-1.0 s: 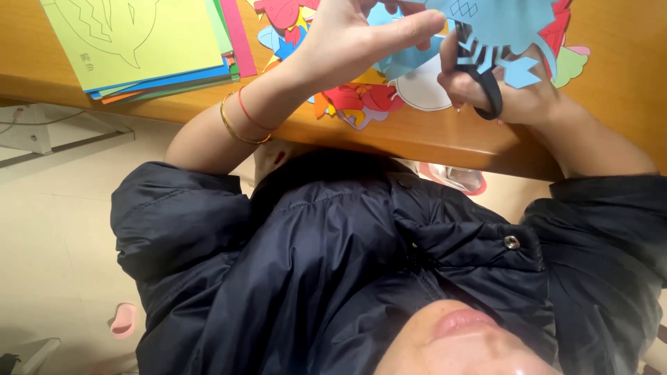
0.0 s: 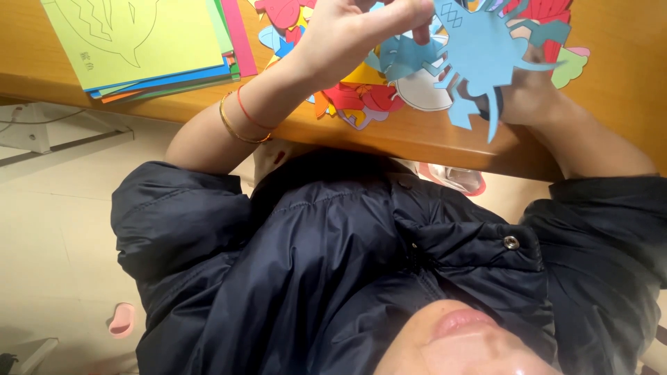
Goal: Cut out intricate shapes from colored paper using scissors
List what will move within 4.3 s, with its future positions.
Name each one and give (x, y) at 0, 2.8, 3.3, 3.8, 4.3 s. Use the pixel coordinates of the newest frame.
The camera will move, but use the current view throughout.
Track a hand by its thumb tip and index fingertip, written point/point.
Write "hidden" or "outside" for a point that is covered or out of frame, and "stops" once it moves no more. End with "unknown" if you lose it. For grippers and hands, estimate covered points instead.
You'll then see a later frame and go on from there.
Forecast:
light blue paper lobster cutout: (479, 47) (415, 42) (415, 43) (417, 60) (419, 63)
black-handled scissors: (486, 96) (489, 54) (489, 51) (485, 56) (480, 56)
left hand: (425, 8)/(416, 48) outside/(359, 11) outside/(365, 12) (428, 3)/(404, 28) (427, 11)/(387, 30)
right hand: (470, 89)/(457, 65) (463, 90)/(473, 82) (462, 82)/(477, 87) (448, 80)/(448, 76) (450, 80)/(443, 69)

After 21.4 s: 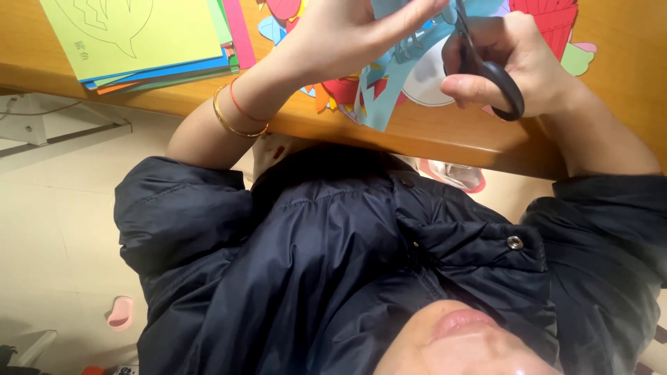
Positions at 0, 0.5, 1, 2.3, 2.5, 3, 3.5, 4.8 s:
light blue paper lobster cutout: hidden hidden (416, 56) (421, 65) (423, 65) (443, 73) (433, 77) (444, 74)
right hand: (444, 83)/(456, 84) (444, 82)/(461, 86) (446, 74)/(461, 78) (447, 75)/(452, 52) (441, 73)/(454, 61) (461, 78)/(437, 57) (454, 83)/(452, 65) (448, 89)/(437, 64)

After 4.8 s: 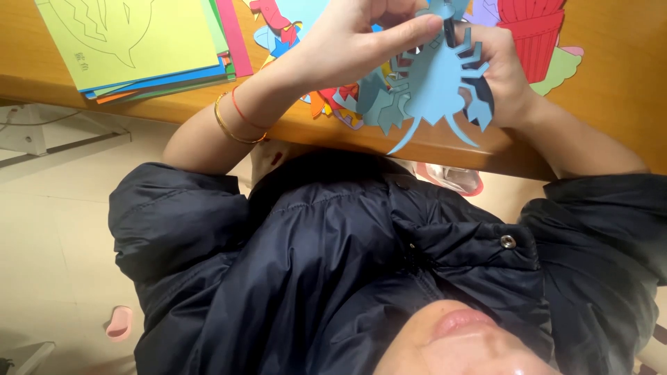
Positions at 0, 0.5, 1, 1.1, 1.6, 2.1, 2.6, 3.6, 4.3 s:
light blue paper lobster cutout: (435, 79) (426, 78) (398, 72) (395, 70) (402, 72) (410, 74) (404, 74) (385, 72) (381, 75)
black-handled scissors: (469, 69) (466, 69) (457, 63) (456, 63) (459, 66) (461, 63) (457, 65) stops
left hand: (437, 22)/(406, 46) (432, 21)/(402, 47) (423, 14)/(411, 32) (421, 13)/(406, 36) (423, 13)/(407, 35) (428, 17)/(394, 41) (426, 17)/(397, 41) (415, 15)/(409, 40) (414, 22)/(418, 51)
right hand: (439, 94)/(428, 69) (440, 95)/(422, 61) (425, 78)/(433, 61) (436, 78)/(434, 62) (431, 84)/(436, 63) (434, 83)/(439, 69) (433, 85)/(437, 65) (432, 81)/(430, 68) (424, 80)/(429, 71)

